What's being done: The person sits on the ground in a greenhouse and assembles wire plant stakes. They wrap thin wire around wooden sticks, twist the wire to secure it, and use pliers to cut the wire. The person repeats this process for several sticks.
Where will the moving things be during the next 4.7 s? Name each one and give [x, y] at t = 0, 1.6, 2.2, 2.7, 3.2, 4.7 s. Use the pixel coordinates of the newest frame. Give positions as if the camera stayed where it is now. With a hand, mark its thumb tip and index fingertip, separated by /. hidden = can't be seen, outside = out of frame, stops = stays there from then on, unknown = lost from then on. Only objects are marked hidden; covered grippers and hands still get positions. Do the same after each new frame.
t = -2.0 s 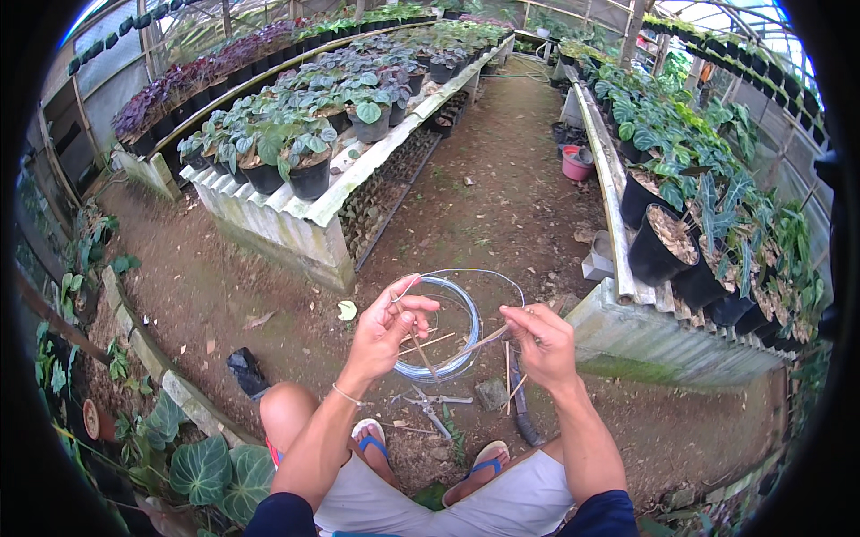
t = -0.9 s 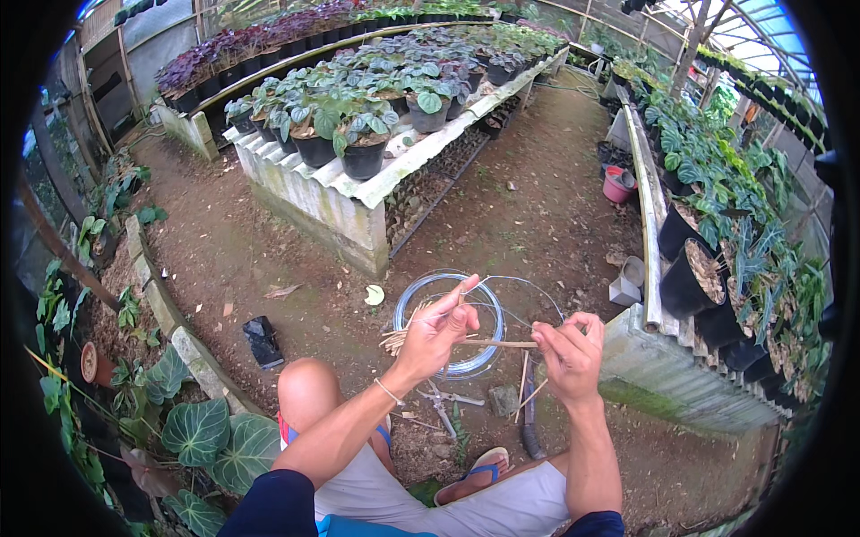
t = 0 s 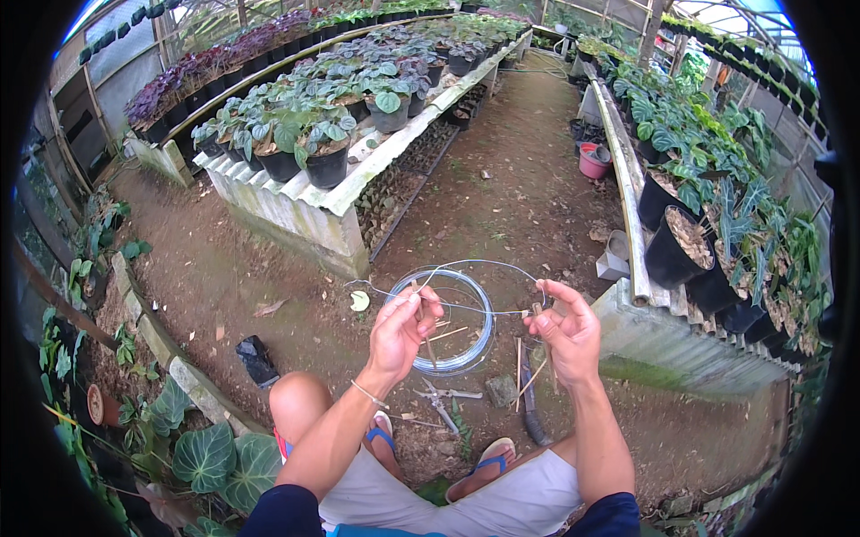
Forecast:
bent length of thin wire: [481, 260] [485, 298] [494, 264] [483, 264] [486, 270] [491, 278]
thin wooden stick: [426, 329] [435, 357] [433, 348] [427, 334] [419, 326] [417, 308]
thin wooden stick: [546, 344] [521, 366] [533, 361] [526, 352] [536, 323] [533, 329]
left hand: [411, 294]/[430, 294] [420, 321]/[427, 335] [414, 296]/[427, 306] [406, 299]/[427, 318] [403, 317]/[435, 332] [412, 323]/[421, 333]
right hand: [540, 316]/[546, 284] [511, 378]/[491, 328] [522, 324]/[538, 288] [522, 326]/[529, 298] [528, 326]/[534, 301] [532, 331]/[538, 307]

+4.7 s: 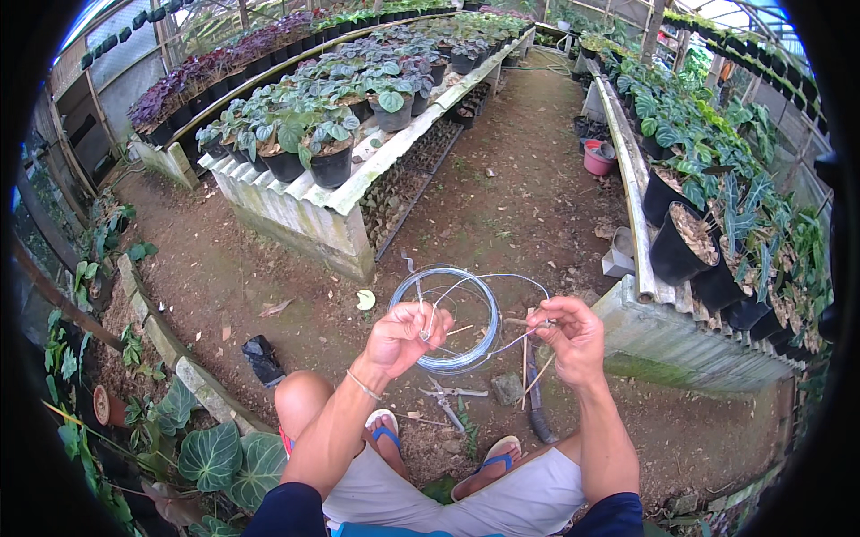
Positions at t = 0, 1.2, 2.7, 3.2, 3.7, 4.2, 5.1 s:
bent length of thin wire: [494, 275] [494, 266] [499, 267] [498, 266] [491, 263] [492, 267] [466, 250]
thin wooden stick: [421, 306] [430, 315] [437, 296] [435, 297] [432, 320] [434, 335] [415, 328]
thin wooden stick: [537, 326] [547, 320] [544, 319] [542, 318] [539, 315] [536, 313] [499, 300]
left hand: [416, 321]/[425, 331] [420, 295]/[426, 295] [418, 295]/[434, 299] [423, 304]/[437, 303] [425, 303]/[424, 317] [422, 296]/[431, 310] [409, 293]/[423, 303]
right hand: [537, 328]/[542, 304] [538, 324]/[545, 300] [536, 323]/[542, 297] [536, 322]/[540, 295] [535, 322]/[538, 295] [535, 321]/[540, 294] [523, 312]/[529, 281]

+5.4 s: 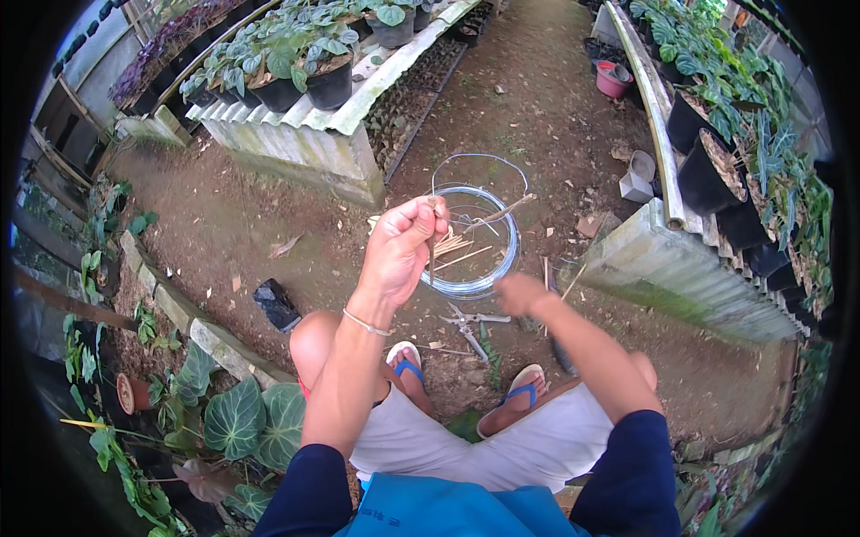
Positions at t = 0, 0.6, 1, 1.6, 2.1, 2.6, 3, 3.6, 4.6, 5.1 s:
metal pliers: [468, 326] [471, 329] [524, 280] [469, 222] [448, 234] [465, 248] [480, 258] [512, 274] [504, 261] [500, 268]
bent length of thin wire: [481, 154] [450, 147] [447, 149] [500, 244] [471, 285] [471, 289] [447, 204] stops
thin wooden stick: [431, 248] [435, 209] [434, 208] [437, 231] [445, 241] [400, 269] [397, 261] [401, 261] [405, 270] [404, 271]
thin wooden stick: [504, 212] [471, 192] [475, 196] [466, 249] [459, 267] [456, 269] [388, 246] [384, 250] [443, 312] [437, 317]
left hand: [428, 207]/[442, 214] [435, 206]/[448, 203] [430, 206]/[444, 201] [449, 221]/[461, 228] [456, 234]/[463, 247] [456, 247]/[463, 240] [456, 254]/[465, 246] [469, 271]/[474, 265] [470, 273]/[473, 271] [469, 281]/[470, 278]
right hand: [502, 303]/[501, 291] [480, 351]/[488, 327] [537, 289]/[537, 282] [579, 241]/[554, 191] [572, 249]/[543, 210] [570, 262]/[545, 225] [566, 274]/[546, 239] [576, 287]/[555, 257] [584, 281]/[551, 238] [584, 286]/[553, 247]

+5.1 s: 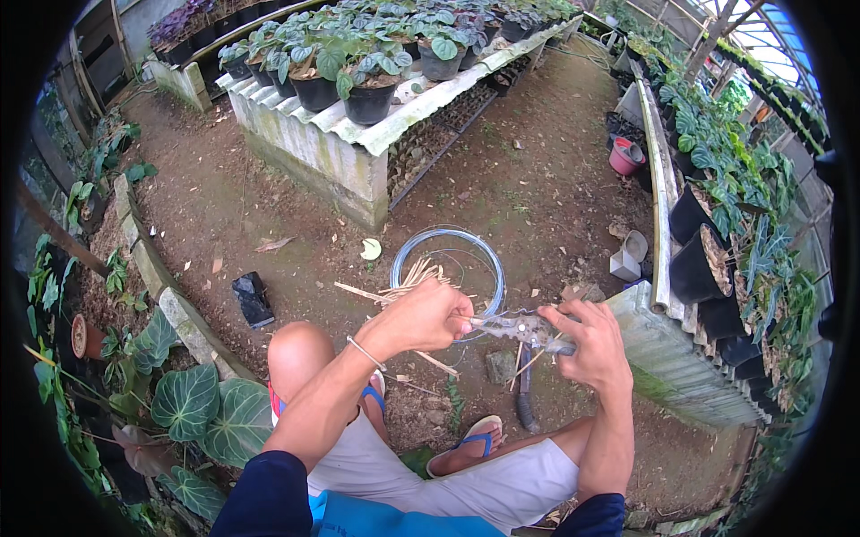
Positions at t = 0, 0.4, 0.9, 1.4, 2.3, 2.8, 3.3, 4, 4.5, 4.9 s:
metal pliers: [527, 329] [526, 333] [527, 333] [526, 330] [559, 348] [580, 284] [565, 276] [554, 283] [566, 291] [547, 312]
bent length of thin wire: [457, 251] [457, 250] [458, 250] [460, 250] [464, 252] [516, 324] [493, 417] [496, 410] [496, 405] [505, 382]
thin wooden stick: [400, 303] [401, 302] [401, 302] [399, 302] [405, 301] [434, 323] [465, 301] [461, 295] [443, 308] [429, 334]
thin wooden stick: [423, 354] [414, 339] [416, 339] [414, 345] [432, 355] [449, 390] [484, 405] [484, 417] [467, 404] [484, 406]
left hand: [461, 327]/[462, 324] [460, 327]/[461, 323] [461, 327]/[463, 324] [461, 325]/[462, 313] [459, 327]/[478, 295] [476, 352]/[494, 318] [489, 334]/[494, 301] [474, 310]/[482, 301] [467, 310]/[475, 297] [463, 286]/[472, 285]
right hand: [567, 352]/[547, 311] [560, 351]/[543, 316] [562, 351]/[543, 316] [560, 352]/[545, 311] [565, 361]/[547, 335] [535, 319]/[551, 289] [519, 321]/[534, 290] [523, 324]/[526, 300] [549, 320]/[557, 296] [581, 326]/[578, 288]

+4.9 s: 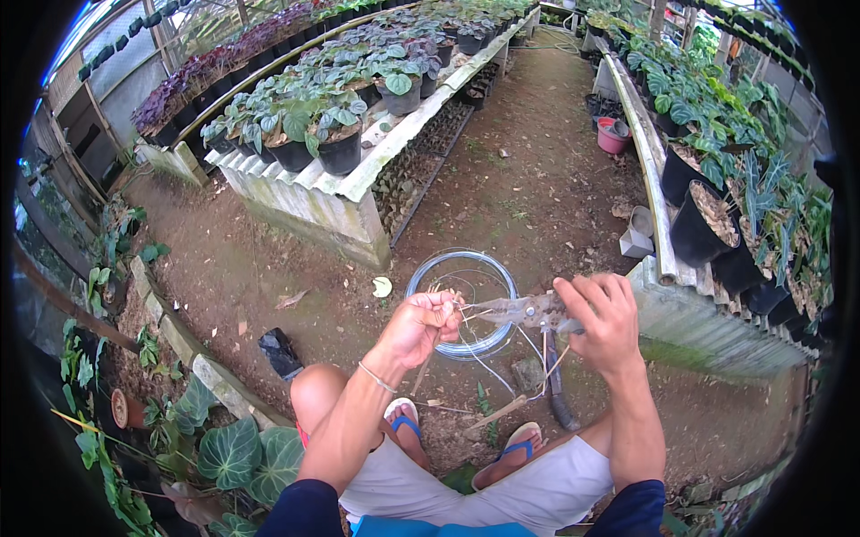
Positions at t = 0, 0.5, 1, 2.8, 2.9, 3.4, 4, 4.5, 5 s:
metal pliers: [537, 313] [524, 317] [524, 317] [507, 324] [507, 325] [505, 328] stops
bent length of thin wire: [511, 388] [512, 388] [514, 388] [504, 372] [503, 372] [502, 374] [502, 378] stops
thin wooden stick: [429, 356] [429, 360] [425, 362] [435, 337] stops
thin wooden stick: [494, 415] [502, 415] [505, 416] [487, 400] [485, 404] [483, 406] [480, 409] stops
left hand: [452, 305]/[461, 302] [452, 304]/[461, 304] [456, 306]/[461, 307] [471, 330]/[478, 317] [471, 334]/[479, 319] [473, 341]/[483, 325] stops
right hand: [578, 319]/[561, 283] [570, 313]/[551, 286] [571, 319]/[552, 291] [544, 346]/[532, 298] [543, 347]/[531, 300] [544, 346]/[528, 298] [543, 350]/[529, 304] stops

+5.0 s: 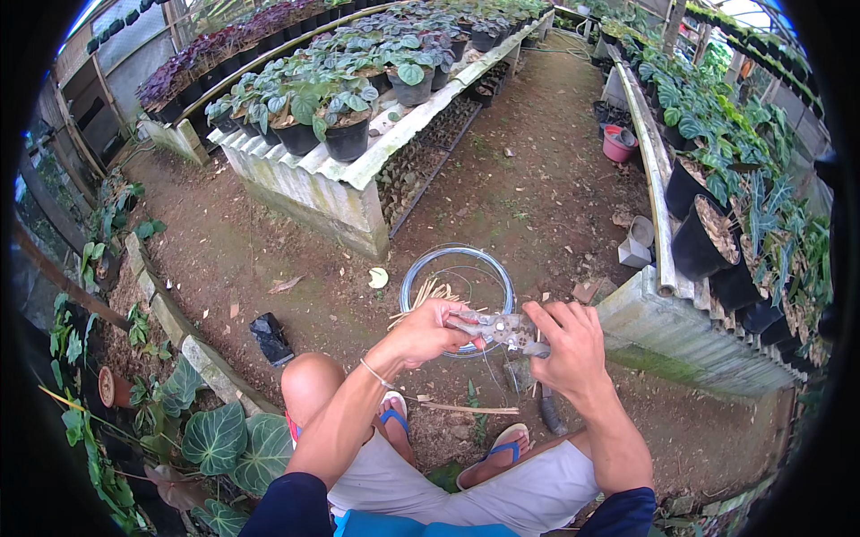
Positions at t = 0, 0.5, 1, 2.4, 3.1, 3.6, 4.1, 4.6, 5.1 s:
metal pliers: [504, 332] [532, 315] [524, 334] [537, 312] [540, 298] [527, 344] [495, 382] [501, 374] [527, 339]
bent length of thin wire: [494, 381] [495, 387] [496, 403] [511, 383] [522, 381] [520, 389] [517, 409] [517, 394] [518, 372]
thin wooden stick: [433, 326] [437, 322] [452, 337] [455, 334] [428, 349] [450, 329] [454, 334] [429, 355] [446, 348]
thin wooden stick: [470, 409] [469, 413] [481, 436] [485, 411] [484, 381] [487, 412] [486, 416] [492, 403] [502, 377]
left hand: [471, 343]/[482, 329] [475, 340]/[481, 329] [488, 351]/[497, 332] [501, 340]/[498, 321] [502, 350]/[506, 330] [495, 342]/[494, 319] [496, 355]/[500, 330] [498, 354]/[497, 326] [499, 343]/[497, 320]
right hand: [541, 352]/[530, 307] [540, 338]/[540, 307] [501, 352]/[506, 322] [503, 339]/[513, 312] [509, 341]/[518, 311] [527, 348]/[524, 321] [525, 366]/[504, 343] [530, 365]/[507, 337] [531, 342]/[531, 313]

